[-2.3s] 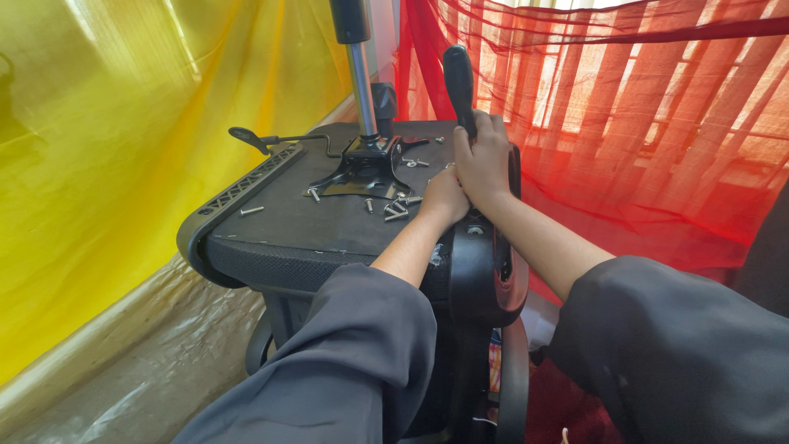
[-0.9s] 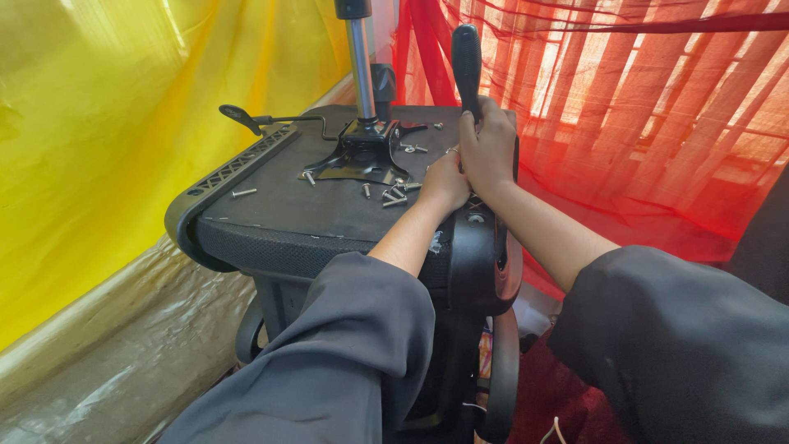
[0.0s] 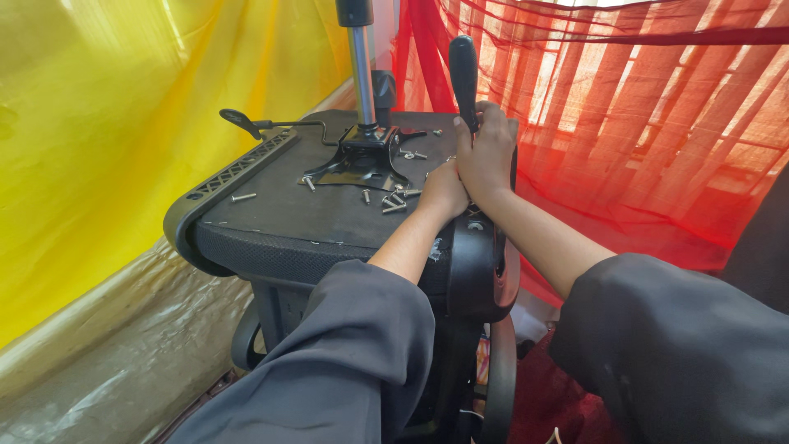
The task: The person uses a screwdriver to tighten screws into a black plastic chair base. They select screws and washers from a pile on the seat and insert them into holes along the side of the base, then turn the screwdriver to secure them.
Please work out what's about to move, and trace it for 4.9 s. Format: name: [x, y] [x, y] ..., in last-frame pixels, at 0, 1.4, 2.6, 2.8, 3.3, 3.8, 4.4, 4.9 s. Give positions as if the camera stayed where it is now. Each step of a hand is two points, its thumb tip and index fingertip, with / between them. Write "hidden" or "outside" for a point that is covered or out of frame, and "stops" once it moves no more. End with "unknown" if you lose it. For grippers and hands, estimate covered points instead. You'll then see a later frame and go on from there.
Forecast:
black-handled screwdriver: [465, 85] [498, 82] [476, 83] [476, 82] [471, 85] [495, 83] [488, 81] [478, 81]
right hand: [459, 121]/[477, 106] [477, 116]/[502, 95] [465, 119]/[482, 103] [467, 117]/[480, 109] [465, 118]/[477, 108] [476, 114]/[502, 97] [476, 114]/[496, 95] [468, 120]/[485, 99]

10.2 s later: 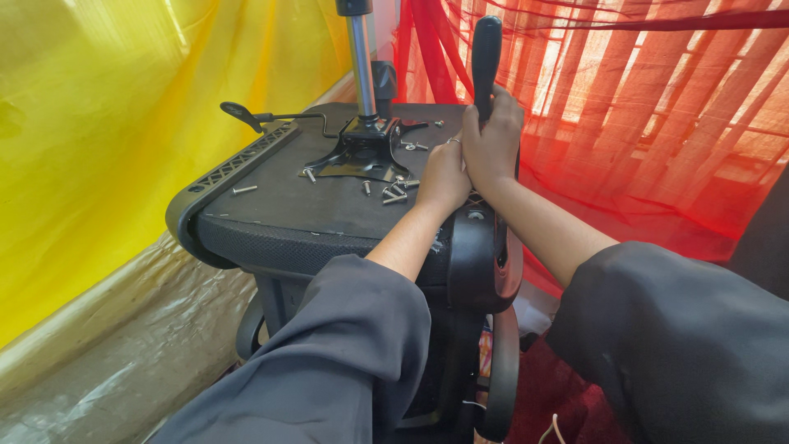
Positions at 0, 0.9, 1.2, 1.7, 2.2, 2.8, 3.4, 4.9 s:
black-handled screwdriver: [485, 70] [478, 70] [493, 69] [494, 69] [487, 70] [481, 69] [479, 69] [449, 74]
right hand: [473, 107]/[490, 87] [470, 107]/[487, 95] [475, 107]/[493, 93] [475, 105]/[498, 95] [473, 107]/[491, 90] [470, 108]/[488, 93] [470, 109]/[487, 95] [457, 116]/[466, 98]

